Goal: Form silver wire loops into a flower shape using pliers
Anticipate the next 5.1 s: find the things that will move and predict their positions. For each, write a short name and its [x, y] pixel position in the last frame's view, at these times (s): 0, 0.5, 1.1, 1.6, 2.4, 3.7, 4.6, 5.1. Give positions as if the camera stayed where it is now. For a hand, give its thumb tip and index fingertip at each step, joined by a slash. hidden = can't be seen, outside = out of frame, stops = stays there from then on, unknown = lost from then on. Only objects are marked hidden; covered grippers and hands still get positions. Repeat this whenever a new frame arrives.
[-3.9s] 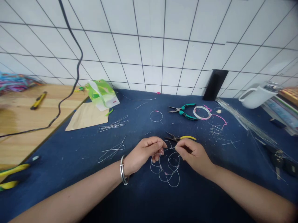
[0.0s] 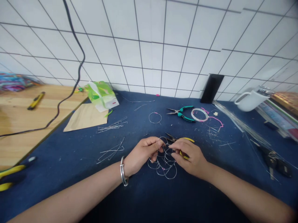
silver wire flower with looped petals: [164, 160] [163, 160] [168, 154] [168, 158] [165, 155] [166, 156] [168, 154] [169, 155]
left hand: [163, 142]/[165, 148] [163, 145]/[164, 146] [162, 145]/[160, 132] [159, 147]/[166, 148] [161, 145]/[162, 145] [162, 146]/[163, 147] [162, 143]/[162, 143] [163, 148]/[165, 141]
right hand: [175, 155]/[170, 148] [177, 157]/[171, 144] [177, 150]/[177, 154] [177, 152]/[177, 157] [176, 157]/[171, 151] [178, 155]/[173, 158] [179, 148]/[177, 144] [181, 152]/[175, 143]

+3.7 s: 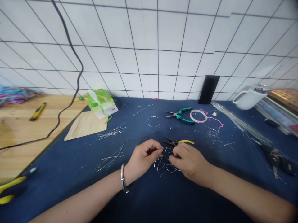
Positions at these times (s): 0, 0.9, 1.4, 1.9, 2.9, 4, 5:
silver wire flower with looped petals: [165, 160] [168, 158] [168, 159] [167, 160] [167, 157] [159, 110] [159, 119]
left hand: [161, 150]/[162, 151] [161, 147]/[160, 147] [162, 152]/[164, 145] [163, 151]/[165, 148] [162, 146]/[164, 142] [150, 84]/[152, 80] [160, 95]/[161, 93]
right hand: [177, 158]/[172, 162] [178, 152]/[176, 147] [180, 155]/[174, 146] [177, 157]/[172, 147] [178, 140]/[173, 141] [187, 92]/[183, 98] [176, 103]/[172, 103]

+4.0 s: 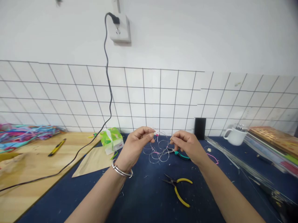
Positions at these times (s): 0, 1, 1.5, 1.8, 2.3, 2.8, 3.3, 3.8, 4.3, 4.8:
silver wire flower with looped petals: [158, 149] [158, 155] [157, 155] [156, 153] [156, 152] [158, 152] stops
left hand: [154, 134]/[155, 131] [159, 139]/[160, 137] [158, 138]/[159, 136] stops
right hand: [174, 138]/[173, 141] [169, 145]/[167, 144] [171, 143]/[167, 145] [168, 150]/[162, 151] [169, 149]/[165, 149] [172, 145]/[168, 145] [171, 148]/[167, 143] [172, 148]/[167, 142] stops

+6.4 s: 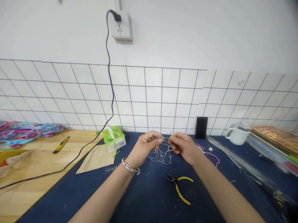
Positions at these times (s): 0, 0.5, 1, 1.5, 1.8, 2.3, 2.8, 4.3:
silver wire flower with looped petals: [161, 151] [161, 151] [163, 153] [166, 155] [166, 155] [168, 153] [174, 151] [165, 157]
right hand: [173, 137]/[171, 142] [173, 137]/[172, 141] [174, 136]/[173, 139] [175, 136]/[174, 138] [175, 136]/[174, 138] [176, 135]/[176, 137] [178, 134]/[178, 135] [176, 138]/[174, 139]

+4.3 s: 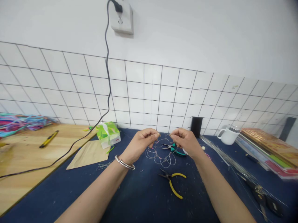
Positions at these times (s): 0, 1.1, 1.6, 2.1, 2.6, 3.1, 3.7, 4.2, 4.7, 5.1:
left hand: [159, 135]/[160, 138] [159, 136]/[160, 139] [159, 135]/[159, 139] [159, 136]/[159, 139] [159, 137]/[159, 140] [161, 140]/[161, 139] stops
right hand: [173, 136]/[171, 137] [172, 138]/[168, 138] [173, 140]/[170, 141] [172, 141]/[168, 142] [172, 141]/[169, 142] [175, 138]/[172, 139] stops

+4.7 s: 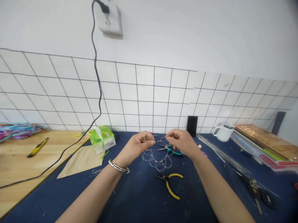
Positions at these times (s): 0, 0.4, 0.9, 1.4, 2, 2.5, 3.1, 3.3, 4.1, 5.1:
silver wire flower with looped petals: [157, 155] [157, 155] [157, 154] [157, 153] [159, 157] [170, 203] [170, 205] [170, 207] [168, 211] [168, 213]
left hand: [155, 141]/[154, 142] [155, 141]/[154, 142] [155, 140]/[153, 141] [154, 139]/[152, 140] [156, 142]/[155, 144] [164, 182]/[163, 184] [164, 188]/[163, 190] [165, 190]/[164, 191] [165, 191]/[164, 192] [165, 192]/[164, 193]
right hand: [169, 139]/[167, 139] [169, 139]/[167, 140] [168, 139]/[166, 140] [167, 139]/[164, 141] [170, 143]/[167, 146] [180, 182]/[176, 185] [182, 187]/[179, 187] [181, 188]/[179, 190] [181, 194]/[179, 196] [179, 192]/[178, 197]

